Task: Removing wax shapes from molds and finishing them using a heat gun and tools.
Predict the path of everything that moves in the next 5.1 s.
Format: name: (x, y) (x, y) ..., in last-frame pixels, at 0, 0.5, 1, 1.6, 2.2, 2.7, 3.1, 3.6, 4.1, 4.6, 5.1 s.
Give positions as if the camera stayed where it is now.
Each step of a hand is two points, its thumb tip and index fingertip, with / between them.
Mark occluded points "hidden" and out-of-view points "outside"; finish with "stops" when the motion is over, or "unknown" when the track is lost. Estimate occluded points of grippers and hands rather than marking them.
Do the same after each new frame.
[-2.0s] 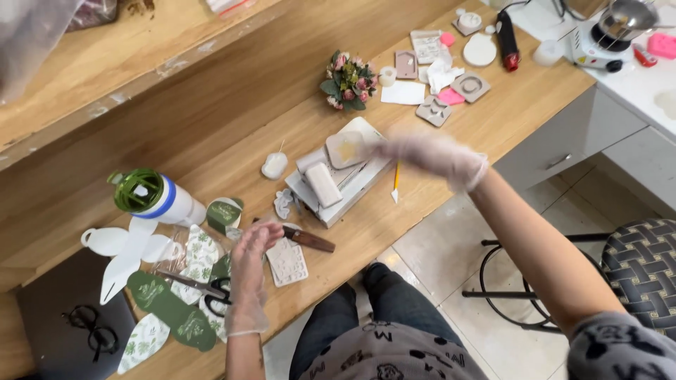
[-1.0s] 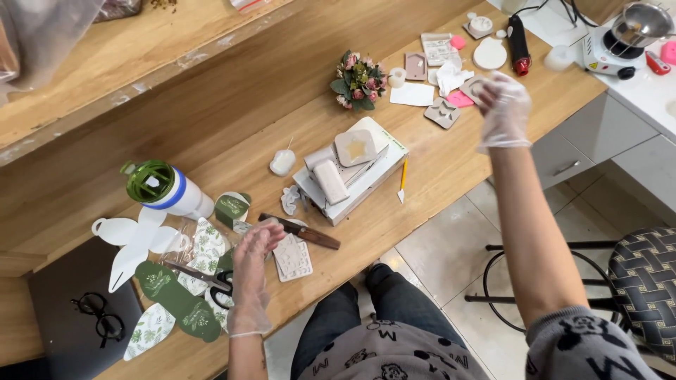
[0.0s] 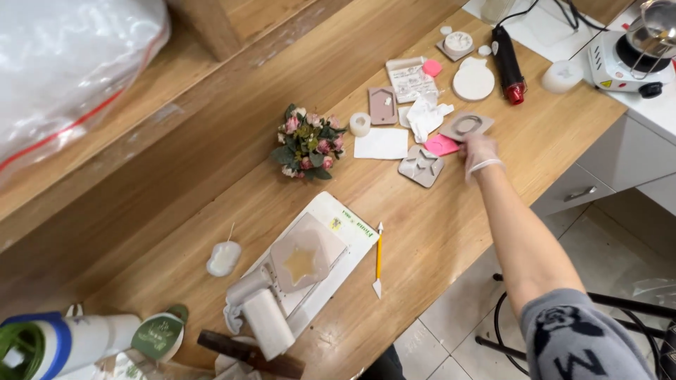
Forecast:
square taupe silicone mold with oval ring cavity: (466, 126) outside outside outside (310, 209) (410, 218) (427, 247) (416, 225) (418, 238) stops
left hand: (226, 359)/(238, 348) outside/(225, 366) outside/(259, 379) outside/(282, 334) outside outside outside outside outside outside outside
right hand: (469, 138)/(468, 140) (361, 272)/(362, 273) outside (327, 359)/(339, 351) (341, 181)/(355, 184) (443, 175)/(437, 173) (452, 233)/(447, 234) (433, 239)/(442, 227) (442, 254)/(456, 236) (434, 295)/(441, 273) (437, 323)/(429, 301)

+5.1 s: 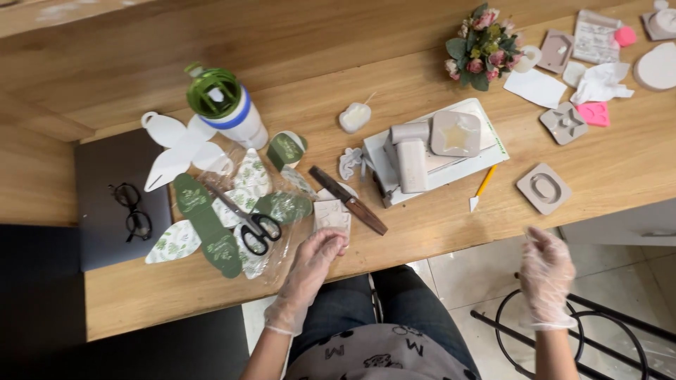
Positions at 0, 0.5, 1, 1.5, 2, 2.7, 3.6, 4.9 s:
left hand: (340, 244)/(346, 238) (331, 242)/(340, 234) (371, 233)/(377, 233) (512, 216)/(517, 219) (592, 173)/(593, 175) (635, 149)/(632, 146) outside (595, 181)/(594, 171)
right hand: (527, 246)/(529, 227) (580, 285)/(575, 266) (655, 292)/(665, 278) outside outside outside outside outside

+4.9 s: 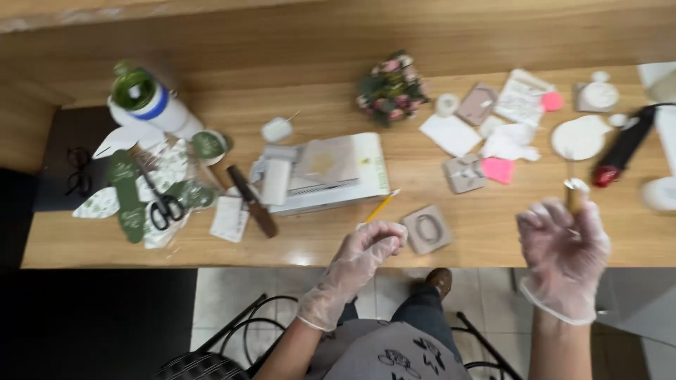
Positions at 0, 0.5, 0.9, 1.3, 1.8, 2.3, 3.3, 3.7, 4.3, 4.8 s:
awl with wooden handle and metal needle: (571, 188) (393, 142) (377, 123) (361, 125) (368, 130) stops
left hand: (394, 244)/(402, 236) (276, 230)/(278, 229) (265, 220)/(267, 229) (271, 223)/(270, 234) stops
right hand: (584, 202)/(582, 200) (402, 144)/(403, 138) (387, 118)/(383, 118) (365, 117)/(366, 122) (368, 122)/(375, 124) (371, 124)/(376, 126) (370, 124)/(373, 128) (370, 125)/(374, 129) stops

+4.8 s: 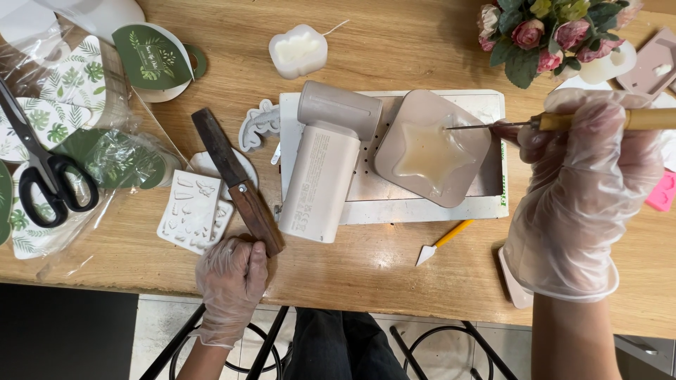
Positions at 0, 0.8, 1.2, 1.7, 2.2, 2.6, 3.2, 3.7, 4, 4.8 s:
awl with wooden handle and metal needle: (560, 121) (560, 119) (558, 121) (558, 118) (606, 122) (577, 163) (566, 163) (569, 165) (601, 156) (586, 160)
right hand: (606, 106)/(574, 116) (606, 105)/(581, 108) (602, 105)/(582, 111) (604, 103)/(576, 107) (604, 102)/(601, 119) (543, 146)/(564, 148) (530, 153)/(553, 149) (533, 154)/(562, 153) (585, 134)/(594, 153) (592, 160)/(600, 148)

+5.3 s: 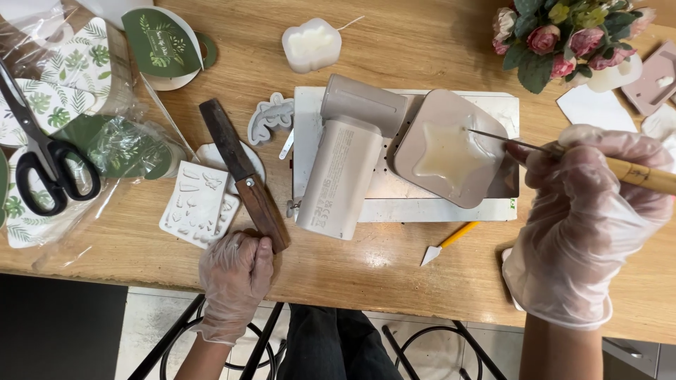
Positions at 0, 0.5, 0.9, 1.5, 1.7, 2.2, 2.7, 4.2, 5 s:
awl with wooden handle and metal needle: (589, 161) (582, 166) (578, 162) (563, 155) (563, 150) (563, 148) (570, 149) (577, 149) (599, 144)
right hand: (576, 152)/(598, 151) (571, 157)/(587, 162) (576, 148)/(585, 154) (578, 149)/(567, 150) (580, 142)/(570, 143) (566, 143)/(567, 143) (570, 143)/(580, 138) (572, 138)/(587, 134) (615, 133)/(603, 162)

